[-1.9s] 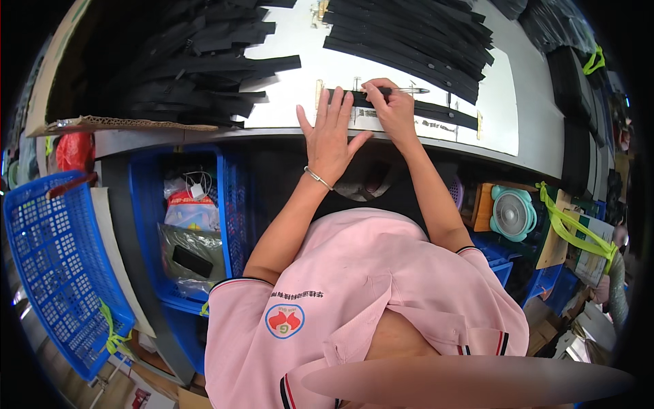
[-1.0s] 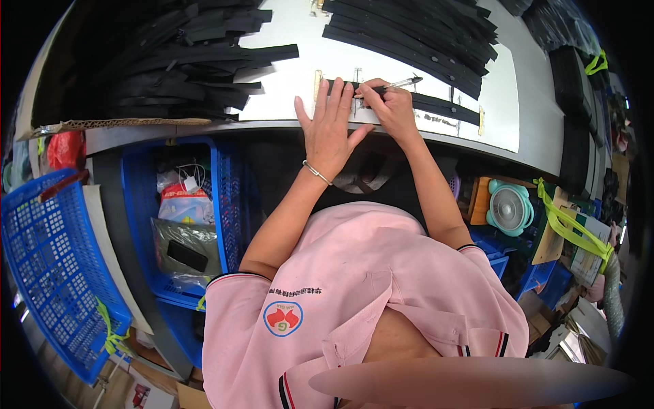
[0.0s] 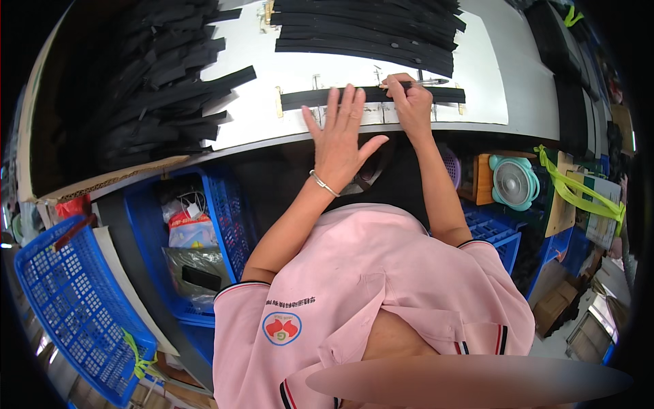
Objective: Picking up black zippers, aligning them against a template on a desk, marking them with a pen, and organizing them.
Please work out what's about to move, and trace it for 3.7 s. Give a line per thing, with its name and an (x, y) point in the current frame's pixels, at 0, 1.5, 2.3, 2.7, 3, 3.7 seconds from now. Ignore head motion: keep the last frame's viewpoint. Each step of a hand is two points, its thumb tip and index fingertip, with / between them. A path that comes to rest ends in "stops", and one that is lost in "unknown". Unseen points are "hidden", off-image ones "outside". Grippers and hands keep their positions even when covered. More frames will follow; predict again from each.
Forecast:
pen with black grip: (414, 84) (460, 86) (449, 84) (467, 95) (465, 90) (431, 96)
black zipper: (372, 95) (373, 94) (366, 91) (370, 91) (361, 50) (381, 60)
black zipper: hidden hidden hidden (202, 93) (202, 93) (229, 95)
left hand: (381, 138)/(357, 93) (404, 120)/(400, 94) (420, 96)/(420, 91) (411, 106)/(421, 91) (410, 69)/(412, 52) (273, 97)/(273, 88)
right hand: (390, 78)/(386, 83) (439, 79)/(432, 85) (433, 83)/(428, 88) (448, 86)/(440, 93) (448, 80)/(440, 82) (423, 79)/(422, 63)

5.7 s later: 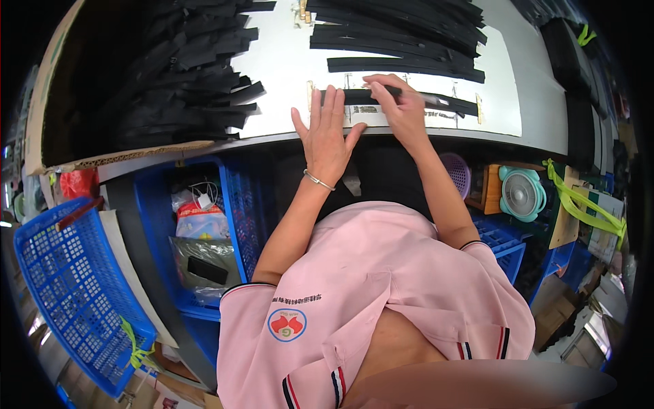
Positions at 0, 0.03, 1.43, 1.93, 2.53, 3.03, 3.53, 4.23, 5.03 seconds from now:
pen with black grip: (401, 94) (393, 89) (436, 88) (437, 87) (429, 89) (489, 96) (483, 93) (473, 95) (471, 97)
black zipper: (399, 98) (397, 98) (394, 98) (403, 99) (407, 98) (406, 99) (419, 100) (428, 101) (425, 101)
left hand: (360, 127)/(339, 93) (361, 126)/(340, 92) (360, 126)/(339, 92) (398, 135)/(385, 93) (397, 134)/(391, 101) (392, 134)/(386, 101) (451, 137)/(456, 114) (441, 109)/(440, 103) (440, 109)/(441, 105)
right hand: (376, 87)/(370, 80) (368, 85)/(363, 80) (406, 84)/(399, 89) (414, 83)/(409, 87) (409, 91)/(407, 97) (467, 88)/(459, 92) (466, 86)/(457, 89) (457, 90)/(450, 94) (454, 96)/(450, 101)

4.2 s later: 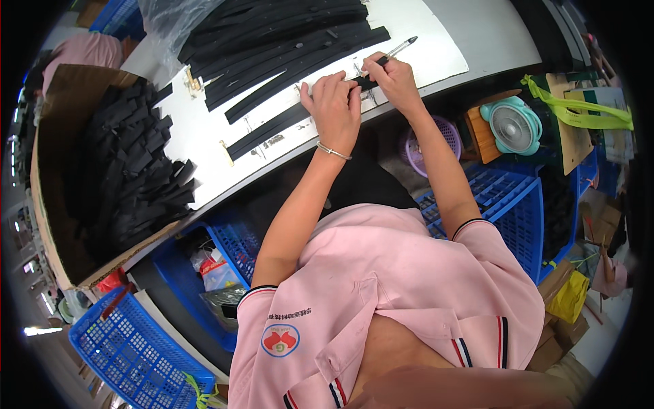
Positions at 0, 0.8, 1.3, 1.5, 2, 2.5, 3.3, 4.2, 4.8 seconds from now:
pen with black grip: (388, 57) (387, 60) (411, 61) (410, 57) (409, 59) (406, 64) (403, 111) (403, 103) (402, 98)
black zipper: (302, 110) (300, 113) (292, 102) (278, 68) (277, 93) (277, 93) (294, 74) hidden hidden
black zipper: hidden hidden hidden hidden hidden (247, 142) (306, 93) (307, 100) (304, 100)
stack of black zippers: (278, 39) (278, 39) (278, 39) (278, 39) (278, 39) (278, 39) (280, 40) outside outside
left hand: (359, 91)/(355, 87) (359, 92)/(357, 88) (340, 85)/(341, 62) (321, 52)/(314, 32) (207, 163)/(200, 144) (316, 109)/(310, 98) (312, 84)/(305, 57) outside (261, 1)/outside
right hand: (367, 62)/(364, 69) (367, 70)/(368, 78) (386, 64)/(382, 72) (384, 61)/(379, 67) (383, 60)/(379, 66) (378, 57)/(372, 51) (387, 92)/(387, 78) (394, 92)/(392, 80) (393, 90)/(390, 80)

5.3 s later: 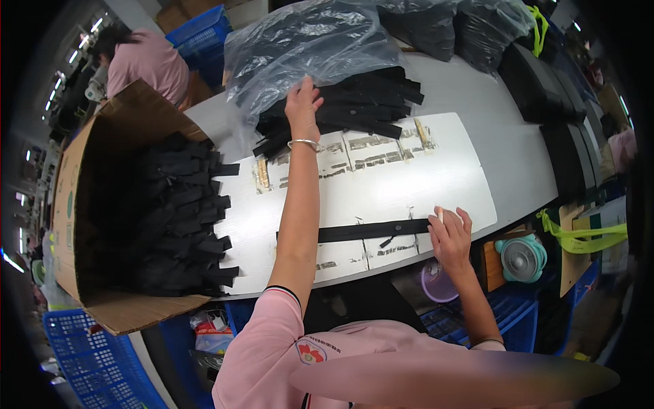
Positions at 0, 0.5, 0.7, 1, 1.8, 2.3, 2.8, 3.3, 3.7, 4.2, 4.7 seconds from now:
pen with black grip: (441, 221) (372, 109) (363, 111) hidden hidden (449, 248) (428, 266) (436, 259) (438, 243) (346, 226) (342, 230)
black zipper: (358, 231) (361, 232) (361, 232) (361, 232) (361, 232) (361, 232) (357, 235) (360, 236) (349, 245) (359, 242) (354, 245)
stack of black zippers: (342, 105) (332, 108) (329, 100) (315, 63) (339, 177) (339, 177) (339, 177) (339, 177) (339, 177) hidden hidden
clear plastic bag of zippers: (312, 49) (267, 51) (262, 52) (268, 51) (310, 54) (264, 107) (264, 107) hidden hidden hidden hidden
left hand: (307, 76)/(306, 80) (310, 72)/(323, 76) (310, 74)/(324, 79) (303, 75)/(321, 80) (353, 63)/(372, 86) (361, 110)/(381, 118) (349, 260)/(339, 232) (325, 267)/(302, 244) (328, 269)/(302, 247) (331, 271)/(304, 248) (332, 271)/(312, 248)
right hand: (432, 226)/(433, 216) (363, 120)/(352, 92) (352, 104)/(339, 76) (334, 71)/(319, 55) (345, 118)/(331, 102) (434, 234)/(439, 217) (420, 245)/(427, 230) (429, 237)/(434, 223) (421, 234)/(419, 216) (320, 233)/(322, 239) (317, 238)/(319, 235)

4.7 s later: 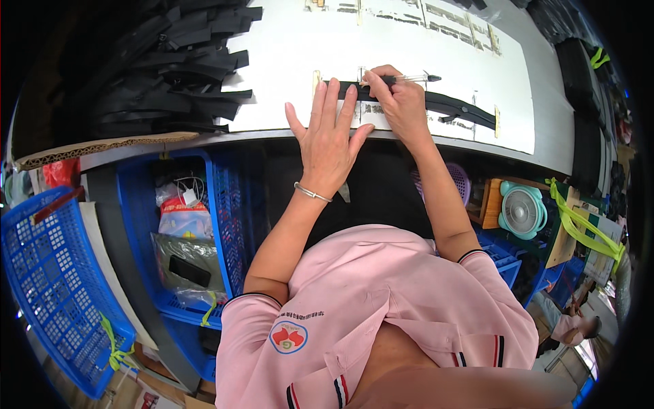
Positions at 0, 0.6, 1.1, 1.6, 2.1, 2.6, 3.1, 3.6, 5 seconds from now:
pen with black grip: (401, 79) (390, 79) (465, 91) (459, 90) (454, 93) (477, 100) (501, 107) (492, 106) (509, 116)
black zipper: (414, 98) (417, 99) (413, 98) (418, 98) (419, 99) (418, 99) (422, 98) (413, 99) (417, 60)
left hand: (369, 128)/(354, 91) (367, 127)/(353, 90) (361, 127)/(347, 90) (389, 128)/(380, 86) (411, 125)/(411, 102) (407, 125)/(410, 103) (428, 121)/(430, 103) (458, 114)/(460, 110) (345, 43)/(333, 23)
right hand: (368, 79)/(367, 79) (364, 84)/(365, 90) (438, 81)/(431, 93) (433, 83)/(429, 94) (431, 87)/(427, 97) (453, 92)/(443, 100) (484, 95)/(474, 101) (478, 96)/(470, 101) (495, 102)/(485, 104)

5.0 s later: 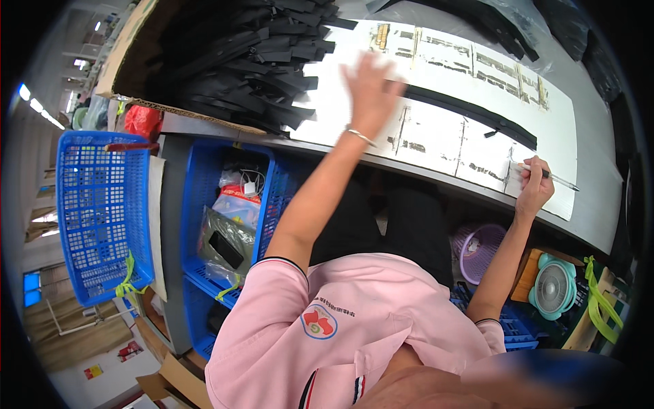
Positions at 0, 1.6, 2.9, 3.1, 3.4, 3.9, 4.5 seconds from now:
pen with black grip: (548, 175) (544, 174) (544, 170) (544, 169) (544, 172) (545, 171) (521, 168)
loose bunch of black zippers: (245, 66) (246, 59) (263, 63) (259, 63) (260, 65) (264, 71) (258, 69)
left hand: (400, 85)/(391, 65) (238, 60)/(217, 99) (271, 55)/(249, 49) (290, 32)/(270, 24) (287, 45)/(275, 43) (275, 57)/(267, 46) (346, 92)/(347, 88)
right hand: (536, 158)/(526, 160) (531, 157)/(522, 158) (533, 155)/(524, 156) (532, 155)/(523, 157) (534, 157)/(525, 159) (534, 155)/(527, 154) (513, 143)/(516, 128)

